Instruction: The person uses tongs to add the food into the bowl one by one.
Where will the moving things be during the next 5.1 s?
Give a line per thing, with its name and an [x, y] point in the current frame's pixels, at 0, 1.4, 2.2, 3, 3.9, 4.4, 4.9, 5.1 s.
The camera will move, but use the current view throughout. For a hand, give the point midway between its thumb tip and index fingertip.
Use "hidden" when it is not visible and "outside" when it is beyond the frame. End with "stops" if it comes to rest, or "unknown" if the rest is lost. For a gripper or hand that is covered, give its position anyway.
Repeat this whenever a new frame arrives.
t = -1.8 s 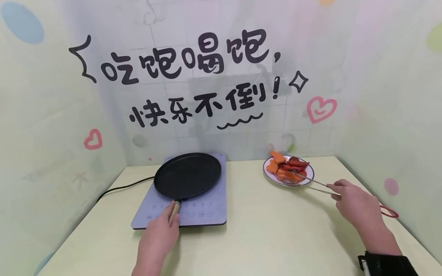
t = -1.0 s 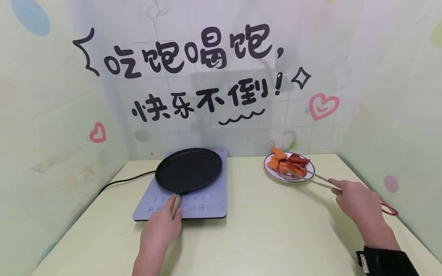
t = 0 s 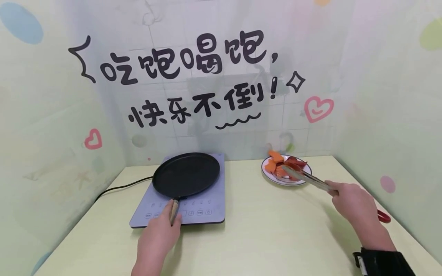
metal tongs with red handles: [330, 189] [282, 171] [248, 171] [238, 179] stops
orange salmon slice: [286, 172] [245, 150] [213, 154] [205, 166] [203, 170] stops
right hand: [321, 188] [274, 170] [240, 171] [232, 179] stops

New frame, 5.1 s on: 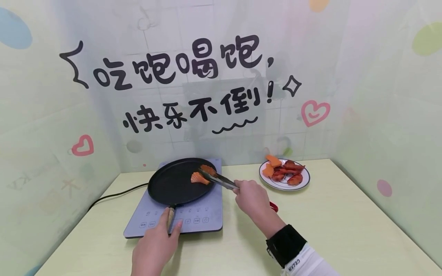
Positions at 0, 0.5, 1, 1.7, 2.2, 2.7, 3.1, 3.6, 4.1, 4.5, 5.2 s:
metal tongs with red handles: [235, 186] [237, 181] [246, 174] [271, 160] [294, 164] [300, 167] [304, 173] [304, 178] stops
right hand: [228, 187] [229, 180] [238, 173] [263, 159] [284, 161] [289, 168] [295, 178] [296, 181] stops

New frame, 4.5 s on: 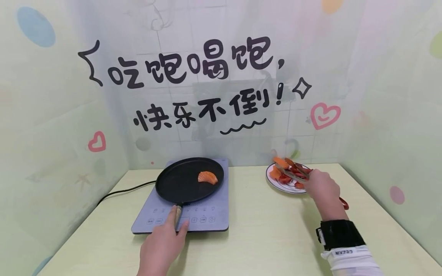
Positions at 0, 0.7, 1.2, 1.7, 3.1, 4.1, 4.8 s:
metal tongs with red handles: [309, 182] [311, 182] [317, 179] [322, 176] [308, 176] [306, 183] [307, 181]
orange salmon slice: [281, 163] [281, 162] [291, 161] [292, 158] [280, 161] [279, 167] [279, 163]
right hand: [301, 186] [304, 186] [306, 180] [311, 175] [298, 178] [298, 186] [297, 183]

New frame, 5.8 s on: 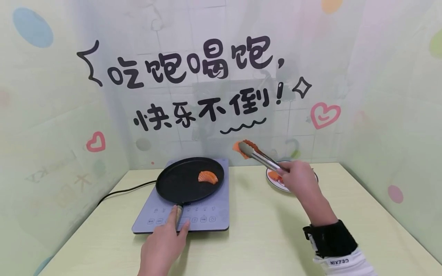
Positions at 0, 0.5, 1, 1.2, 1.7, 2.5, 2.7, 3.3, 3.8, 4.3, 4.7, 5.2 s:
metal tongs with red handles: [280, 169] [263, 173] [257, 176] [254, 178] [243, 190] [235, 200] [237, 200] [270, 197] [311, 194] [306, 199] [304, 198] [297, 199]
orange salmon slice: [243, 149] [225, 152] [217, 155] [212, 158] [200, 174] [195, 188] stops
right hand: [271, 169] [255, 172] [248, 175] [245, 177] [232, 189] [226, 201] [229, 201] [264, 198] [299, 192] [297, 197] [296, 196] [289, 195]

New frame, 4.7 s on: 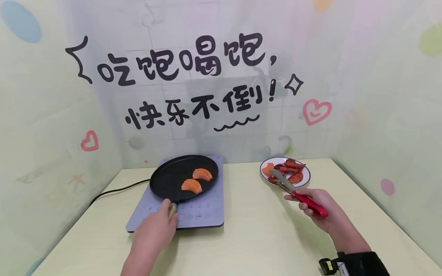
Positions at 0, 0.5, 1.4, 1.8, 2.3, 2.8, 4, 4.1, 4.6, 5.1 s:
metal tongs with red handles: [297, 193] [290, 195] [289, 195] [297, 193] [303, 183] [292, 195] [321, 190] [322, 190] [324, 199] [320, 193]
orange salmon slice: [267, 169] [267, 169] [267, 165] [269, 169] [288, 156] [284, 170] stops
right hand: [289, 191] [282, 191] [280, 192] [288, 188] [297, 185] [286, 197] [315, 191] [316, 192] [315, 199] [311, 189]

